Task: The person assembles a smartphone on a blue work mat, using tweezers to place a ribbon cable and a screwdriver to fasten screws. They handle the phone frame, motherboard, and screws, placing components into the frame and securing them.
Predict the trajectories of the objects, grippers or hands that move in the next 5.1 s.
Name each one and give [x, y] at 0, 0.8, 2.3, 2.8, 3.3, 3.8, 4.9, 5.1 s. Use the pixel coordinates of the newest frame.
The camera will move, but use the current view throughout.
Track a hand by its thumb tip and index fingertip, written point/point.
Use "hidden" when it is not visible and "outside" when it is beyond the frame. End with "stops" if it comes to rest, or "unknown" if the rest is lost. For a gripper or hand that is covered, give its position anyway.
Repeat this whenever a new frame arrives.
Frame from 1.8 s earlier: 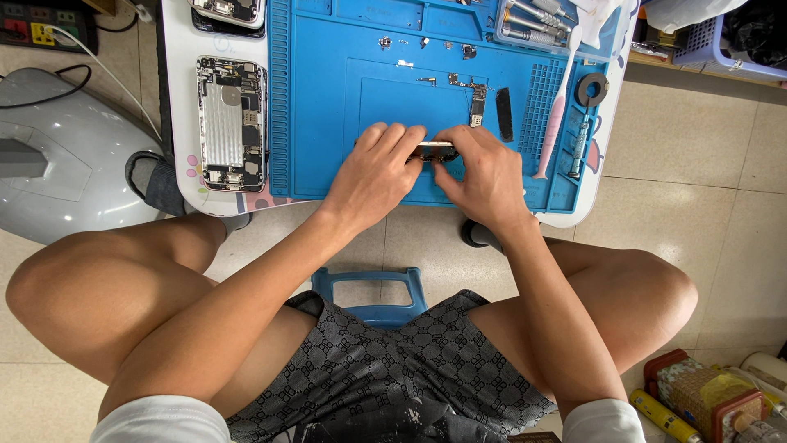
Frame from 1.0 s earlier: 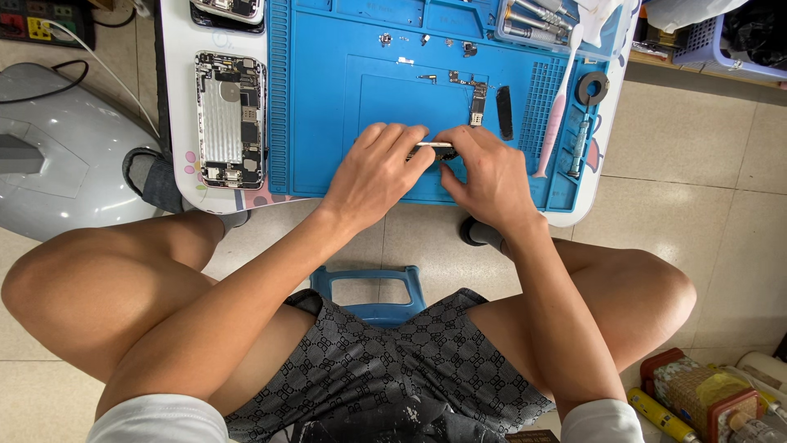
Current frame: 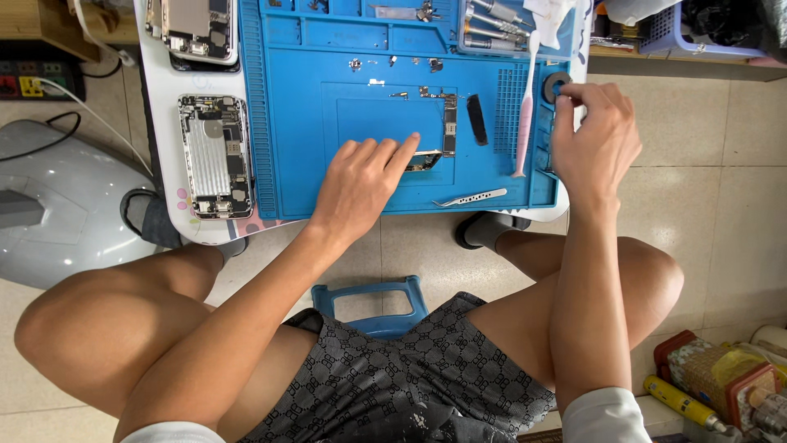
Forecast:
left hand: [381, 155]/[413, 135] [397, 166]/[413, 137] [409, 175]/[410, 134] [403, 147]/[408, 134] [403, 154]/[408, 156] [403, 156]/[409, 157] stops
right hand: [570, 101]/[562, 94] [512, 87]/[509, 79] [517, 64]/[524, 67] [473, 89]/[472, 87] [415, 149]/[413, 156] [416, 164]/[411, 158] [425, 180]/[412, 159] [434, 175]/[413, 160]

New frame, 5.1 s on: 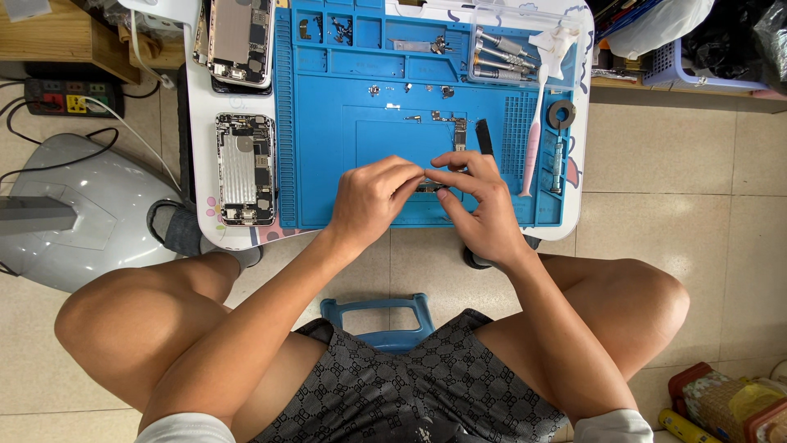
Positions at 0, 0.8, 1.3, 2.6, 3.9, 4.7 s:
blue precision screwdriver: [557, 162] [557, 162] [557, 162] [607, 128] [487, 157] [481, 158]
right hand: [444, 188]/[424, 173] [460, 180]/[441, 165] [446, 186]/[433, 172] [603, 128]/[609, 125] [478, 142]/[476, 151] [468, 143]/[469, 154]

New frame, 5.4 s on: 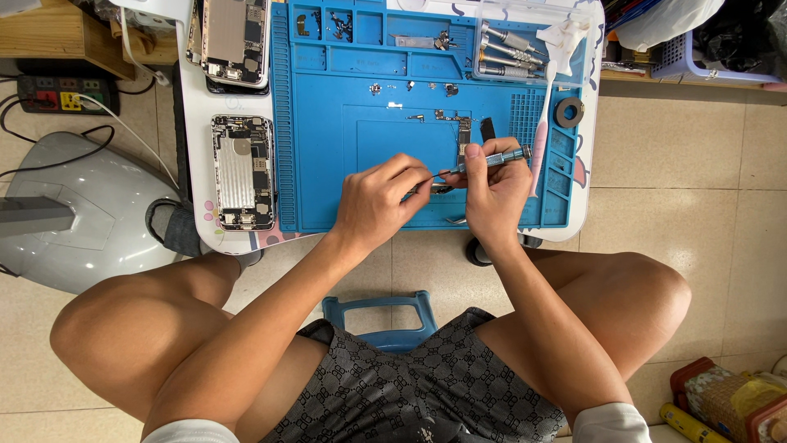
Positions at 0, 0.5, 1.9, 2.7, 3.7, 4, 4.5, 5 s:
gold phone frame: [414, 188] [414, 188] [410, 163] [417, 166] [416, 165] [416, 164] [416, 163] [410, 158]
blue precision screwdriver: [488, 161] [487, 161] [497, 149] [457, 158] [451, 163] [451, 162] [448, 162] [444, 151]
left hand: [429, 172]/[428, 183] [430, 172]/[428, 183] [400, 163]/[413, 156] [409, 175]/[411, 163] [410, 173]/[411, 159] [412, 172]/[410, 157] [409, 173]/[412, 156] [400, 171]/[415, 138]
right hand: [474, 147]/[475, 156] [474, 147]/[475, 156] [510, 137]/[492, 148] [446, 148]/[455, 155] [437, 156]/[443, 158] [435, 155]/[442, 157] [430, 157]/[439, 159] [427, 142]/[426, 132]

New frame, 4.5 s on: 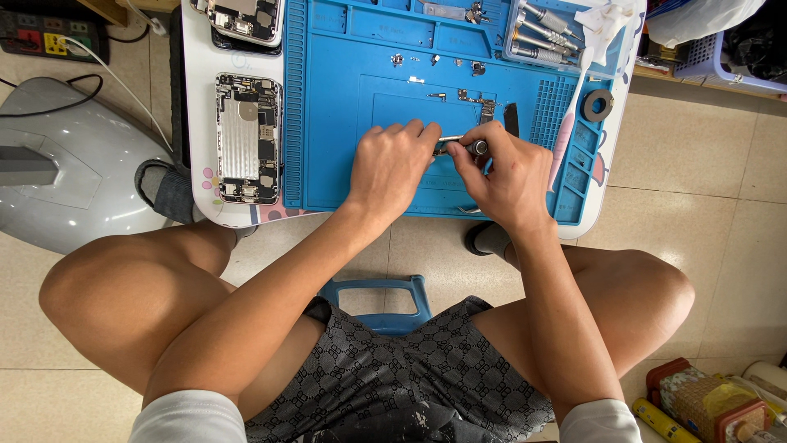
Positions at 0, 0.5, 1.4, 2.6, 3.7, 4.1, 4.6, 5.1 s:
gold phone frame: [435, 145] [432, 139] [419, 140] [420, 141] stops
blue precision screwdriver: [473, 148] [471, 135] [461, 130] hidden hidden hidden hidden hidden
left hand: [425, 155]/[432, 137] [419, 152]/[440, 118] [419, 162]/[413, 155] [414, 148]/[403, 163] [412, 154]/[407, 163] stops
right hand: [455, 140]/[465, 143] [453, 124]/[455, 112] [443, 110]/[446, 108] [444, 114]/[450, 119] [446, 125]/[448, 124] [445, 121]/[447, 115] [441, 125]/[447, 121] [452, 123]/[452, 110]

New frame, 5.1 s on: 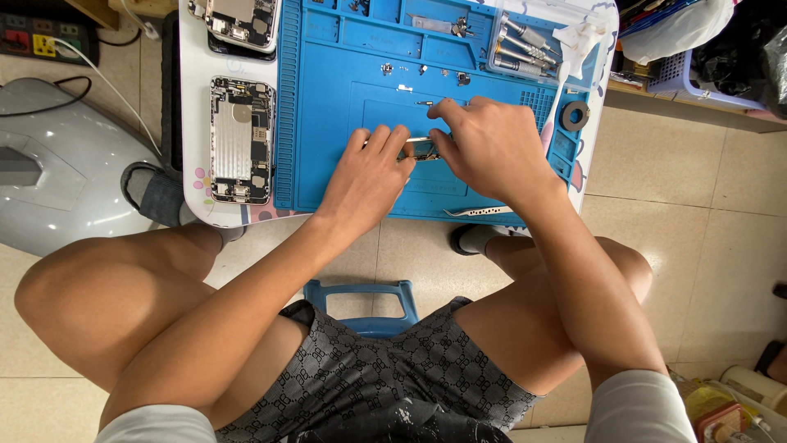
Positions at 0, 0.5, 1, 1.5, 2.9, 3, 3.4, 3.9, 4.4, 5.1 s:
gold phone frame: [413, 149] [415, 152] [415, 145] [411, 140] [450, 129] [455, 135] [418, 149] [410, 154] stops
blue precision screwdriver: hidden [537, 131] [612, 119] [583, 99] [514, 144] [536, 126] [553, 107] [531, 104] [526, 98] [480, 138]
left hand: [407, 168]/[400, 167] [404, 173]/[402, 166] [408, 171]/[407, 149] [412, 166]/[416, 158] [453, 176]/[460, 153] [452, 178]/[459, 158] [405, 180]/[409, 174] [401, 183]/[408, 166] [395, 185]/[403, 168] [409, 185]/[412, 165]
right hand: [440, 128]/[440, 116] [524, 120]/[529, 114] [625, 89]/[600, 101] [569, 88]/[557, 105] [466, 150]/[468, 151] [492, 128]/[492, 128] [546, 113]/[548, 107] [542, 114]/[537, 101] [536, 112]/[546, 99] [476, 146]/[472, 130]

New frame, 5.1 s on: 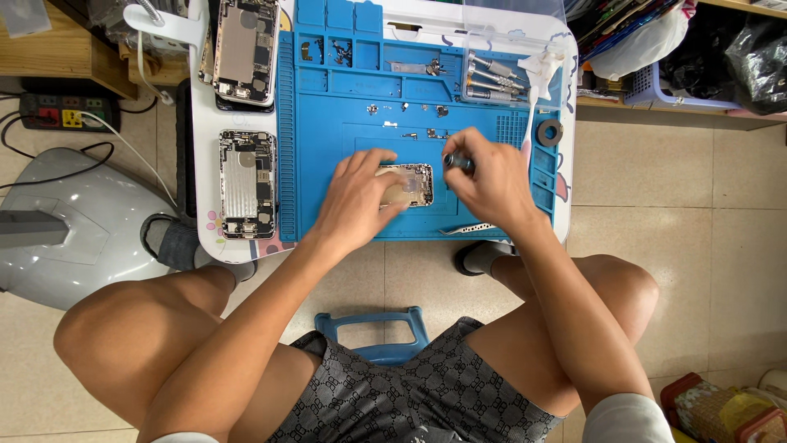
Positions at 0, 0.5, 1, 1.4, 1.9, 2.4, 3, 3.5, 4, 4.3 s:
blue precision screwdriver: [459, 161] [438, 179] [474, 156] [503, 165] [513, 166] [503, 167] [496, 167] [496, 165] [520, 142] [508, 142]
left hand: [400, 209]/[400, 190] [419, 166]/[425, 160] [426, 169]/[428, 160] [395, 147]/[409, 156] [400, 151]/[415, 173] [414, 164]/[427, 190] [421, 167]/[436, 186] [419, 167]/[439, 184] [396, 212]/[401, 163] [386, 207]/[397, 158]
right hand: [456, 168]/[450, 154] [426, 170]/[426, 162] [424, 160]/[444, 150] [542, 136]/[468, 149] [483, 165]/[479, 164] [472, 154]/[468, 162] [459, 158]/[460, 167] [459, 158]/[460, 166] [494, 134]/[497, 142] [524, 126]/[494, 138]

